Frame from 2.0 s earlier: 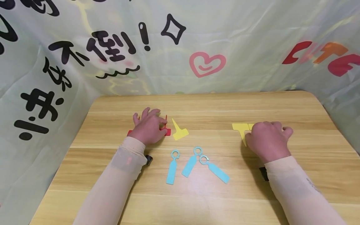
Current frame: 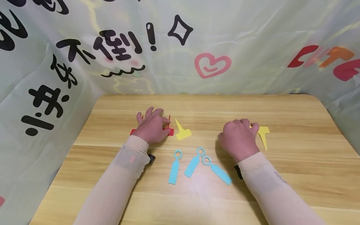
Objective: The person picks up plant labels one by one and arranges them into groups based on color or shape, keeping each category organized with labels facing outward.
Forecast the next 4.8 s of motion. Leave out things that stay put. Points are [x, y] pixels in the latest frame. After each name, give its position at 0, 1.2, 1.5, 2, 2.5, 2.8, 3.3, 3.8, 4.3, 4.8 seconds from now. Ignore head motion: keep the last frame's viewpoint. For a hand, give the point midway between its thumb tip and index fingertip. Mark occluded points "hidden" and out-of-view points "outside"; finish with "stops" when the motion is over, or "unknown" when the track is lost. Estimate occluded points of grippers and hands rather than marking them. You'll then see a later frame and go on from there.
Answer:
right hand: [232, 139] [223, 139] [222, 140] [217, 139] [213, 137] [210, 138] [203, 137] [197, 137] [192, 136] [187, 134]

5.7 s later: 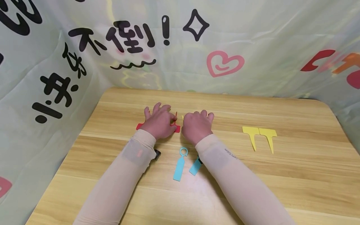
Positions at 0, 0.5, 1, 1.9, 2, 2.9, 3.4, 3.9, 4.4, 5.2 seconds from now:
yellow T-shaped plant label: hidden hidden hidden hidden hidden hidden [187, 119] [191, 120] [197, 120] [210, 120]
right hand: [192, 129] [189, 128] [188, 126] [187, 125] [188, 125] [191, 125] [195, 127] [200, 127] [207, 128] [218, 129]

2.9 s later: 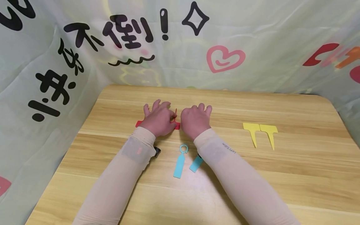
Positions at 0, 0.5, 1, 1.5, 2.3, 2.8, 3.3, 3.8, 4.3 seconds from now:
yellow T-shaped plant label: hidden [186, 117] [191, 118] [196, 118] [207, 118] [211, 118] [219, 119] [227, 120] [235, 122]
right hand: [191, 123] [195, 124] [200, 124] [207, 125] [218, 127] [223, 127] [231, 128] [237, 129] [245, 131]

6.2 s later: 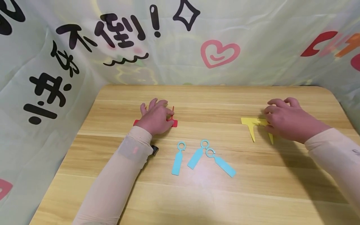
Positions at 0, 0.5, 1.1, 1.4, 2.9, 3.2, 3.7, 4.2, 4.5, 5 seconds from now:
yellow T-shaped plant label: [263, 124] [274, 128] [282, 135] [286, 136] [280, 123] [282, 124] [286, 126] stops
right hand: [273, 129] [282, 131] [283, 134] [284, 135] [290, 132] [274, 134] [250, 140] [238, 142] [231, 143] [223, 145]

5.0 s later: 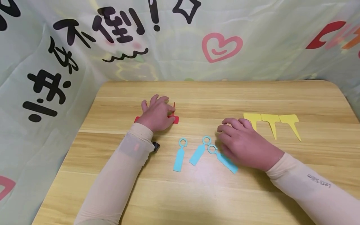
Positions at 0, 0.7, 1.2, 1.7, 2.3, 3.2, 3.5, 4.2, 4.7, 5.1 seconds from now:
blue ring-top plant tag: [224, 161] [224, 161] [224, 161] [224, 161] [223, 161] [211, 149] [206, 142] [200, 130] [196, 122] [194, 119]
right hand: [225, 142] [218, 145] [217, 144] [214, 144] [217, 141] [215, 133] [210, 128] [204, 115] [204, 108] [201, 106]

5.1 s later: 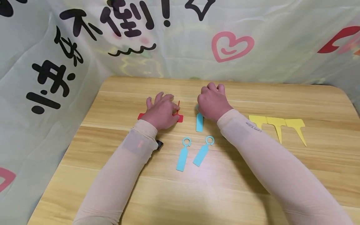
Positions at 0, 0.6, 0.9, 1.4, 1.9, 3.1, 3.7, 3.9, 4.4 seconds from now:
right hand: [208, 106] [206, 106] [207, 107] [209, 111] [210, 118] [219, 134] [219, 140] stops

